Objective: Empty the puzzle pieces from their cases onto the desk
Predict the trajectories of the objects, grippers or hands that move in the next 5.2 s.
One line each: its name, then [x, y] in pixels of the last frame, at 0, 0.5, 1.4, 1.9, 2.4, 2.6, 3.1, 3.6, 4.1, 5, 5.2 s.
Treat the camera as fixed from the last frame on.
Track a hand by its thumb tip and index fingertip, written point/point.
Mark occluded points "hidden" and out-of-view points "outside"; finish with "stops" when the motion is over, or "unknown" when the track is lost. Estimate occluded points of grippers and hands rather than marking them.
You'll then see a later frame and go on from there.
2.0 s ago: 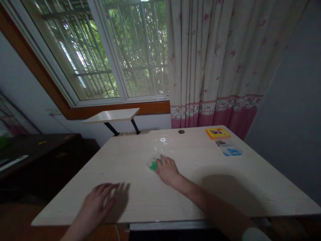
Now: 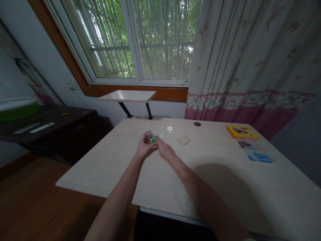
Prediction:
clear case for green pieces: [151, 139] [155, 139] [157, 138] [155, 135] [148, 133] [139, 133] [132, 133] [136, 133] [144, 129] stops
small clear case for yellow pieces: [184, 141] [184, 141] [184, 141] [184, 141] [184, 141] [184, 141] [183, 142] [181, 141] [174, 135] [161, 141] [162, 140]
left hand: [157, 143]/[151, 132] [156, 145]/[150, 132] [152, 143]/[153, 133] [152, 140]/[150, 131] [149, 137]/[143, 131] [139, 133]/[133, 130] [129, 132]/[124, 130] [138, 137]/[135, 132] [145, 132]/[143, 128] [160, 145]/[160, 136] [160, 145]/[161, 135]
right hand: [160, 146]/[155, 137] [164, 141]/[161, 136] [168, 139]/[166, 137] [165, 138]/[163, 134] [157, 143]/[153, 138] [164, 138]/[161, 136] [189, 144]/[181, 140] [182, 145]/[180, 138] [173, 139]/[174, 132] [163, 147]/[162, 135] [163, 146]/[163, 134]

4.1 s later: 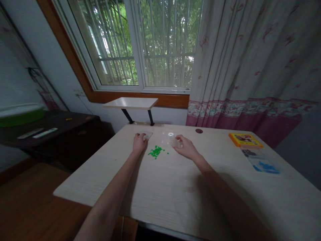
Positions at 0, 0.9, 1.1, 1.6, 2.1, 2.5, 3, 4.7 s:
small clear case for yellow pieces: [176, 143] [163, 148] [164, 148] [163, 148] [162, 144] [161, 142] [144, 138] [144, 140]
clear case for blue pieces: [264, 166] [264, 166] [264, 166] [264, 166] [264, 166] [264, 166] [264, 166] [255, 165]
left hand: [146, 139]/[145, 134] [161, 153]/[162, 143] [162, 153]/[163, 143] [161, 153]/[161, 142] [154, 147]/[156, 144] [161, 150]/[160, 142] [146, 141]/[144, 141] [154, 146]/[154, 146]
right hand: [175, 147]/[176, 139] [164, 155]/[163, 142] [165, 154]/[164, 142] [167, 153]/[165, 143] [169, 152]/[168, 143] [167, 150]/[164, 143] [168, 152]/[162, 146] [261, 174]/[257, 162]

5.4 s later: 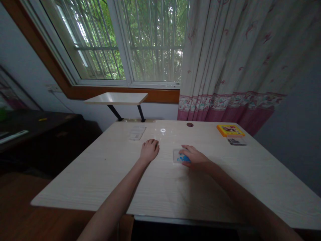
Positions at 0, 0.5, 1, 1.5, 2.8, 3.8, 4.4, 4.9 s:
clear case for blue pieces: [181, 156] [165, 136] [161, 136] [154, 143] [154, 144] [151, 139] [148, 139] [113, 139]
left hand: [158, 146]/[158, 143] [146, 140]/[147, 138] [153, 143]/[154, 137] [158, 149]/[154, 135] [155, 149]/[153, 135] [146, 143]/[147, 138] [152, 145]/[149, 137] [117, 138]/[103, 139]
right hand: [184, 163]/[179, 153] [164, 138]/[169, 125] [159, 142]/[166, 130] [156, 152]/[156, 135] [160, 149]/[156, 135] [161, 146]/[159, 136] [157, 148]/[151, 139] [158, 149]/[152, 139]

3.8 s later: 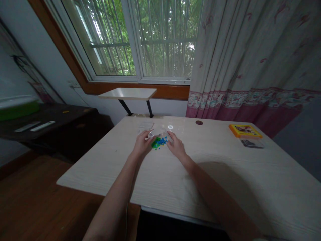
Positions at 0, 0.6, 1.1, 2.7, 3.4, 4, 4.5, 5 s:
clear case for blue pieces: [160, 134] [156, 134] [123, 132] [132, 129] stops
small clear case for dark pieces: [252, 143] [252, 143] [252, 143] [232, 146] [179, 132] [165, 140] [163, 139] [161, 136]
left hand: [154, 138]/[155, 133] [160, 140]/[157, 132] [127, 132]/[114, 131] [139, 135]/[139, 130] [167, 147]/[166, 131] [164, 144]/[164, 132] [162, 144]/[161, 130] [153, 140]/[154, 129]
right hand: [169, 142]/[167, 132] [165, 144]/[159, 134] [166, 145]/[160, 135] [234, 151]/[233, 145] [180, 141]/[180, 125] [165, 147]/[166, 132] [165, 146]/[164, 131] [169, 143]/[168, 132]

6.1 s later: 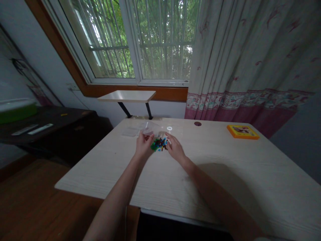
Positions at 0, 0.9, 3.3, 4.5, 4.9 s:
small clear case for dark pieces: [149, 129] [123, 140] [125, 133] stops
yellow-orange puzzle box: [243, 132] [242, 132] hidden [158, 131] [163, 136]
left hand: [153, 135]/[149, 129] [124, 142]/[121, 137] [139, 130]/[141, 126] [166, 149]/[158, 126] [165, 149]/[157, 129]
right hand: [169, 143]/[165, 133] [243, 138]/[246, 133] unknown

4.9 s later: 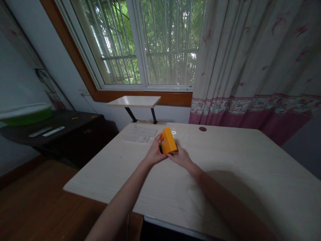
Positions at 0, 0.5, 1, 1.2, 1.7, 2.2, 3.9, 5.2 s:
yellow-orange puzzle box: [168, 141] [168, 141] [169, 139] [169, 138] [167, 134] [163, 135] [167, 134] [123, 155]
left hand: [169, 154]/[162, 134] [169, 156]/[161, 134] [163, 152]/[162, 137] [161, 149]/[161, 139] [151, 141]/[153, 136] [154, 143]/[153, 136] [171, 154]/[164, 137] [125, 165]/[121, 157]
right hand: [168, 155]/[170, 145] [168, 155]/[170, 145] [171, 152]/[172, 145] [171, 151]/[172, 144] [175, 149]/[174, 145] [177, 149]/[174, 140] [170, 146]/[170, 138] [154, 163]/[152, 149]

